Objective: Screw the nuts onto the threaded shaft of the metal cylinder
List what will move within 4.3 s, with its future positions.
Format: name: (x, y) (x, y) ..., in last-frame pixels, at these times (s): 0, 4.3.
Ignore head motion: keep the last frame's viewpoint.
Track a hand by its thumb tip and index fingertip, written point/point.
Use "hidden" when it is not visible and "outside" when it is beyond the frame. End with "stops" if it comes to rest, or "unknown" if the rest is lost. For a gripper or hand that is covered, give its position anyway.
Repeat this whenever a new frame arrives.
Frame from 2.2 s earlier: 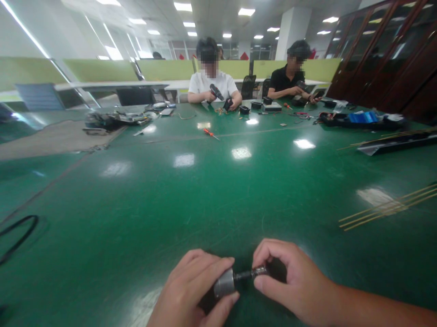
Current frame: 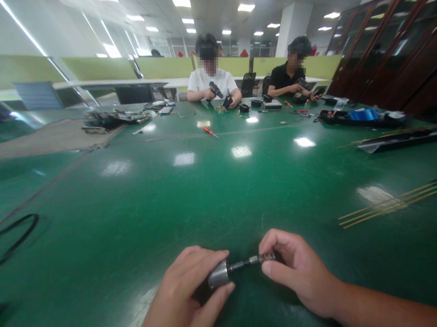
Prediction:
metal cylinder with threaded shaft: (219, 275) (210, 295)
stack of small metal nuts: (267, 257) (226, 287)
left hand: (225, 283)/(231, 259) (215, 304)/(224, 293)
right hand: (262, 270)/(264, 267) (278, 283)/(259, 246)

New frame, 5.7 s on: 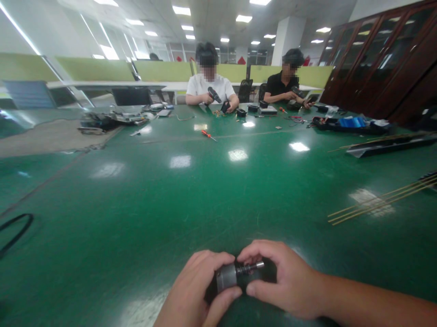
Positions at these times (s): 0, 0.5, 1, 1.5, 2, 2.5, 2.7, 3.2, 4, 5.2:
right hand: (251, 294)/(239, 269) (248, 286)/(243, 278) (249, 285)/(245, 279) (249, 285)/(246, 281) (250, 283)/(247, 279) (250, 288)/(249, 279) (251, 286)/(250, 279) (251, 285)/(249, 278) (251, 284)/(252, 278) (250, 283)/(253, 277)

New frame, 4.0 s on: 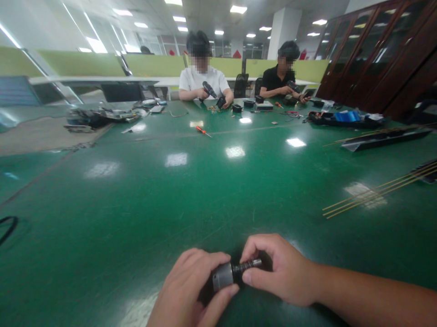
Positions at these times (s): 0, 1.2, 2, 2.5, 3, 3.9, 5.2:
metal cylinder with threaded shaft: (223, 276) (222, 276) (221, 276) (220, 276) (218, 276) (216, 274) (209, 273)
left hand: (230, 286)/(230, 265) (227, 286)/(227, 264) (227, 285)/(226, 263) (226, 287)/(223, 263) (225, 285)/(224, 262) (226, 283)/(225, 263) (217, 285)/(213, 254)
right hand: (246, 280)/(247, 274) (245, 279)/(248, 273) (246, 280)/(249, 272) (246, 279)/(248, 271) (245, 278)/(249, 272) (247, 274)/(251, 269) (246, 271)/(251, 265)

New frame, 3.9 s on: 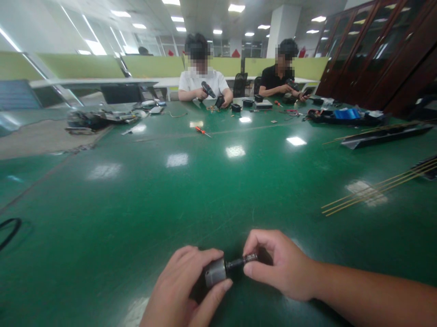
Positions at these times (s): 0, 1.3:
left hand: (225, 281)/(224, 261) (217, 283)/(213, 252)

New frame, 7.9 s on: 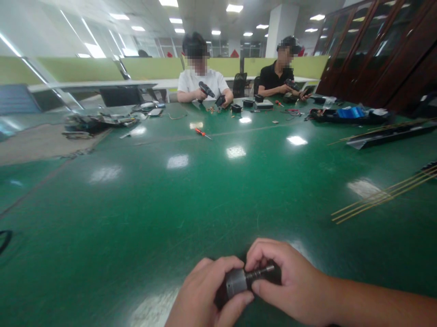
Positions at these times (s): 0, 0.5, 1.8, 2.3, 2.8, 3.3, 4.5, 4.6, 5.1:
left hand: (245, 296)/(245, 273) (247, 294)/(244, 270) (246, 296)/(242, 271) (245, 296)/(240, 272) (243, 295)/(239, 269) (241, 293)/(237, 269) (237, 291)/(234, 267) stops
right hand: (261, 288)/(253, 281) (260, 286)/(253, 279) (256, 286)/(256, 280) (257, 286)/(257, 280) (255, 285)/(257, 279) (255, 284)/(255, 278) (256, 279)/(256, 275) stops

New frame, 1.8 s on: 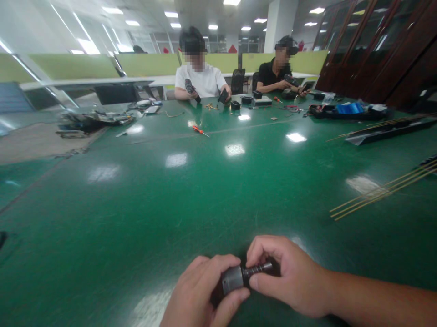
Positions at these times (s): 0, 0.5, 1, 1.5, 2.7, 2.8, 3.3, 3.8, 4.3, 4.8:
metal cylinder with threaded shaft: (233, 280) (231, 280) (230, 279) (230, 280) (227, 279) stops
left hand: (244, 294)/(240, 269) (243, 295)/(238, 270) (241, 294)/(237, 268) (239, 291)/(235, 267) (234, 290)/(232, 265) (234, 290)/(232, 266) stops

